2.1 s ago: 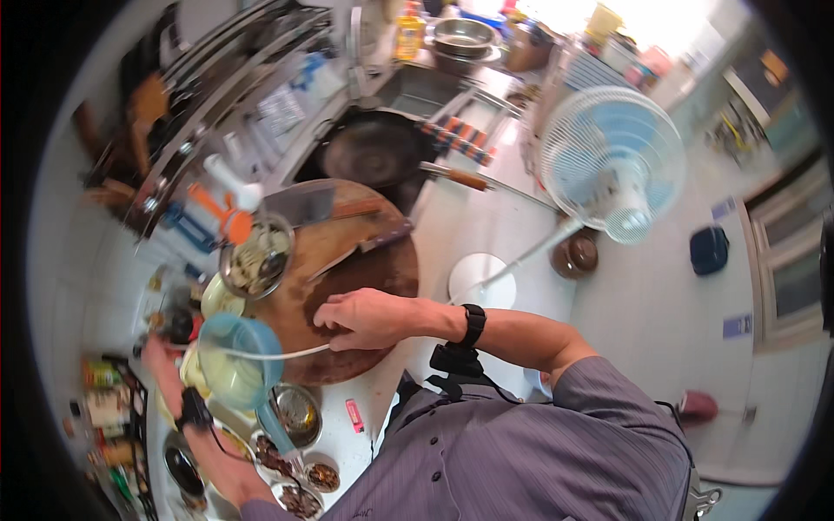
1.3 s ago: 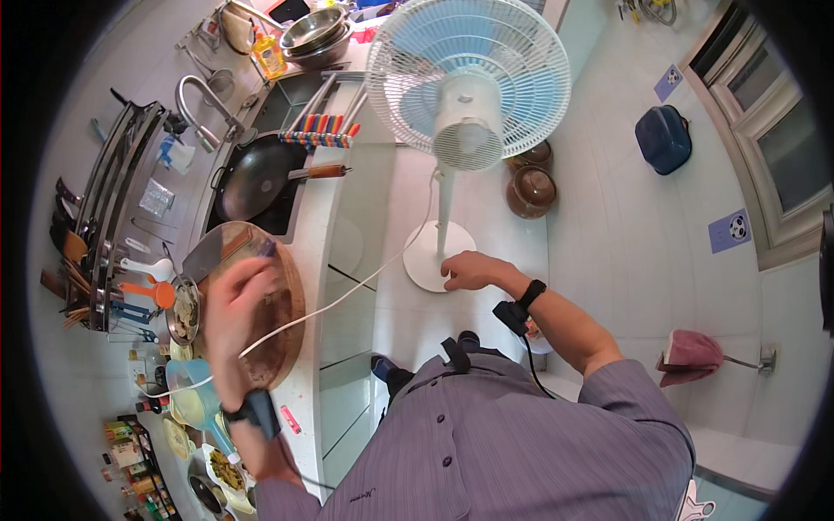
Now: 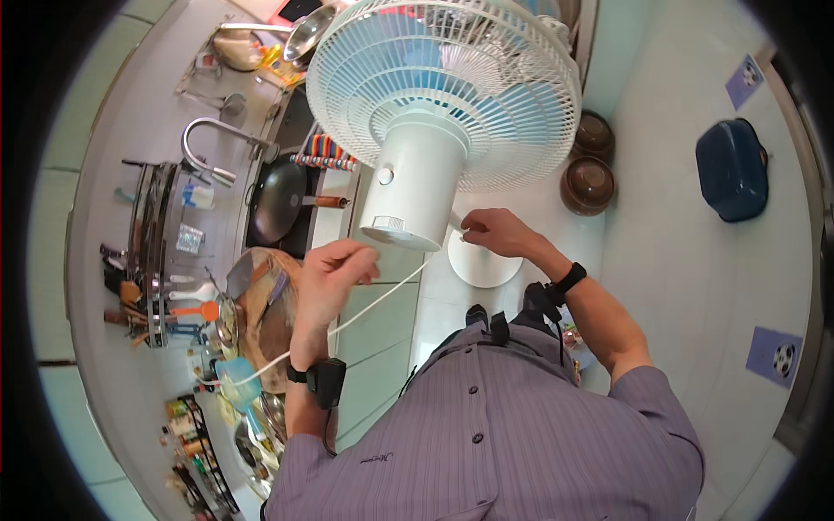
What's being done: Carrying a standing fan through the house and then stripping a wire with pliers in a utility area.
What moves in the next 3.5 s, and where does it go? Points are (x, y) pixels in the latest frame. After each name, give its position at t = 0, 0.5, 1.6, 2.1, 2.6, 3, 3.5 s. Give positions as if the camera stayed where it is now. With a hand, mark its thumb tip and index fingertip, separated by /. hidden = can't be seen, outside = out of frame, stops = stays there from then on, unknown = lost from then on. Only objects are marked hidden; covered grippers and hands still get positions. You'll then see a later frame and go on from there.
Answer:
white standing fan with blue blades: (433, 128) (436, 122) (431, 124) (440, 126) (438, 125) (447, 132) (460, 124)
left hand: (368, 246)/(372, 257) (387, 231)/(398, 240) (395, 240)/(388, 240) (400, 241)/(393, 241) (400, 241)/(396, 238) (404, 263)/(392, 263) (439, 269)/(430, 254)
right hand: (469, 235)/(470, 227) (458, 244)/(453, 217) (464, 239)/(461, 224) (445, 223)/(444, 203) (437, 217)/(430, 204) (438, 224)/(431, 207) (519, 216)/(524, 208)

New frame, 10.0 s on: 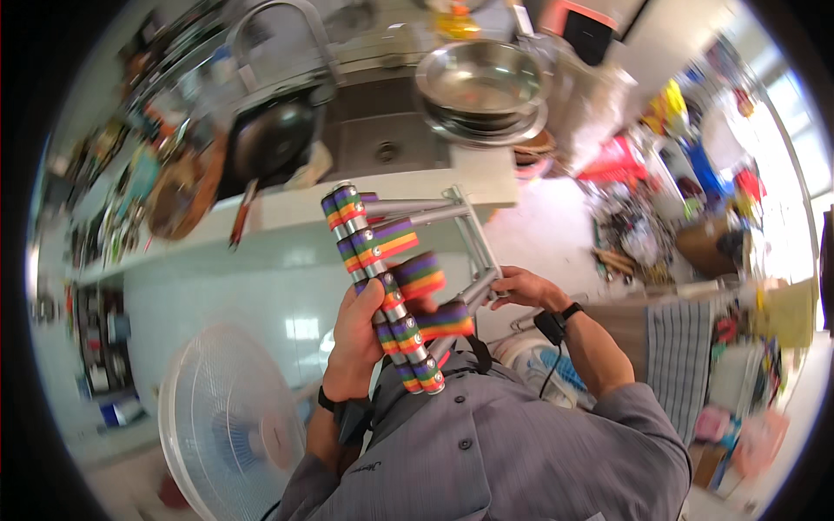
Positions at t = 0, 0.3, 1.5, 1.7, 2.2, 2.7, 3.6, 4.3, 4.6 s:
folding stool with rainbow straps: (407, 276) (492, 281) (592, 237) (580, 249) (554, 252) (538, 251) (548, 248) stops
left hand: (364, 271)/(407, 259) (509, 257)/(523, 270) (595, 200)/(588, 207) (573, 223)/(567, 229) (521, 236)/(516, 237) (535, 239)/(528, 240) (586, 194)/(586, 200) (593, 168)/(592, 175) (596, 156)/(595, 160)
right hand: (492, 282)/(481, 281) (538, 296)/(530, 284) (642, 235)/(637, 237) (630, 236)/(626, 235) (571, 232)/(570, 230) (557, 228)/(556, 226) (629, 269)/(628, 274) (659, 209)/(658, 212) (651, 197)/(648, 198)

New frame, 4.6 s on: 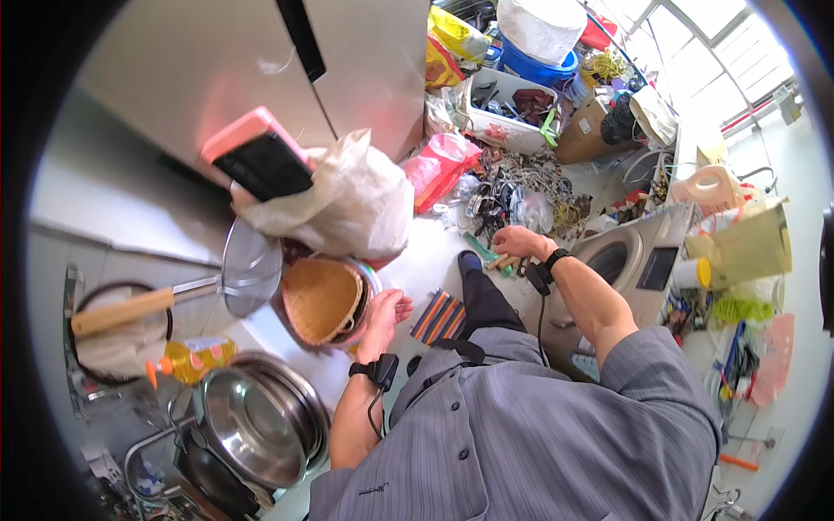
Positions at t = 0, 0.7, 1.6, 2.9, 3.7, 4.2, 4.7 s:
red and pink plastic bag: (439, 167) (439, 167) (439, 167) (464, 152) (469, 165) (466, 166) (480, 166)
left hand: (402, 288)/(405, 289) (441, 149)/(441, 155) (455, 170)/(454, 176) (488, 155)/(489, 157) (486, 149)/(487, 150) (484, 158)/(484, 160) (470, 187)/(469, 189)
right hand: (498, 248)/(497, 241) (563, 222)/(563, 225) (526, 223)/(526, 227) (438, 208)/(437, 203) (483, 217)/(483, 216) (521, 202)/(523, 198) (540, 227)/(543, 222)

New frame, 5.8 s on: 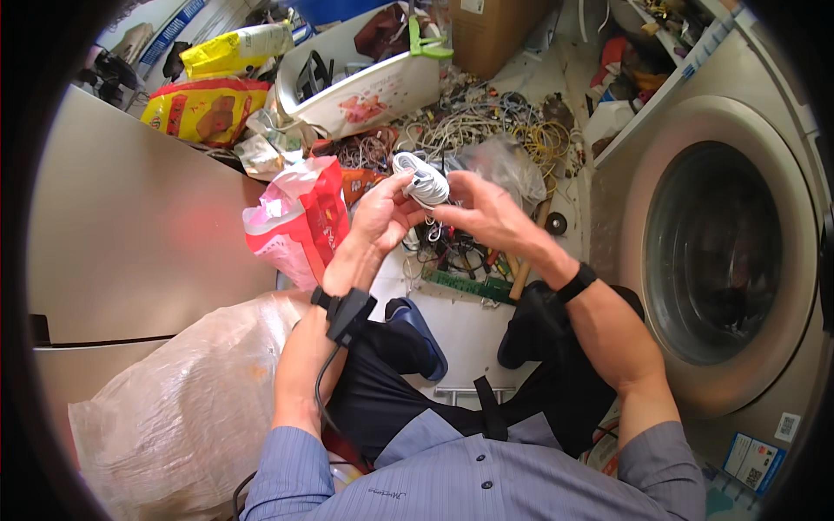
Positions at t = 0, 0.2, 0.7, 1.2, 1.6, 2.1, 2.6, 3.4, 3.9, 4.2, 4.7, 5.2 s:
coiled white cable: (422, 180) (388, 163) (393, 147) (456, 154) (457, 160) (442, 162) (450, 171) (462, 171) (458, 182) (461, 175) (454, 177) (450, 181)
left hand: (401, 169)/(414, 169) (378, 155)/(392, 150) (388, 141)/(397, 137) (454, 164)/(448, 145) (448, 164)/(455, 148) (415, 158)/(444, 158) (424, 164)/(459, 173) (455, 180)/(467, 174) (467, 209)/(446, 168) (478, 211)/(450, 158) (471, 198)/(466, 160) (462, 206)/(447, 168)
right hand: (444, 200)/(449, 179) (433, 211)/(433, 220) (463, 212)/(459, 216) (483, 187)/(480, 192) (486, 182)/(486, 190) (485, 203)/(489, 197) (488, 177)/(491, 167) (483, 192)/(489, 187) (479, 197)/(484, 191) (489, 189)/(492, 185) (484, 197)/(484, 197) (476, 175)/(475, 172)

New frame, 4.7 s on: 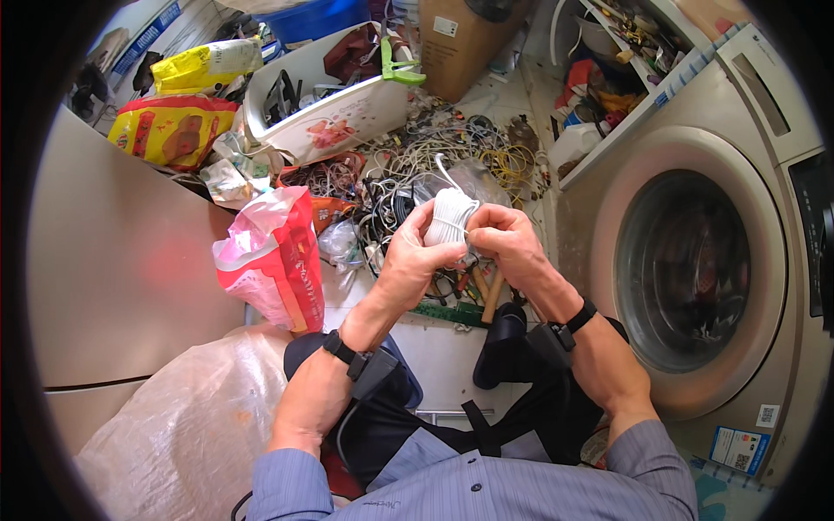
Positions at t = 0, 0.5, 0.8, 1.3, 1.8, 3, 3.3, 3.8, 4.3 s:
coiled white cable: (451, 220) (448, 222) (465, 221) (444, 230) (445, 232) (432, 212) (439, 214) (436, 210) (439, 216)
left hand: (461, 237)/(452, 197) (450, 243)/(437, 207) (456, 248)/(442, 204) (460, 257)/(456, 214) (459, 254)/(448, 220) (444, 234)/(413, 186) (450, 237)/(420, 190) (445, 230)/(416, 182) (447, 235)/(421, 189)
right hand: (472, 234)/(472, 234) (466, 213)/(461, 209) (480, 205)/(467, 196) (460, 223)/(462, 205) (464, 243)/(474, 244) (453, 237)/(458, 224) (469, 217)/(468, 226) (474, 211)/(461, 232) (473, 225)/(483, 227)

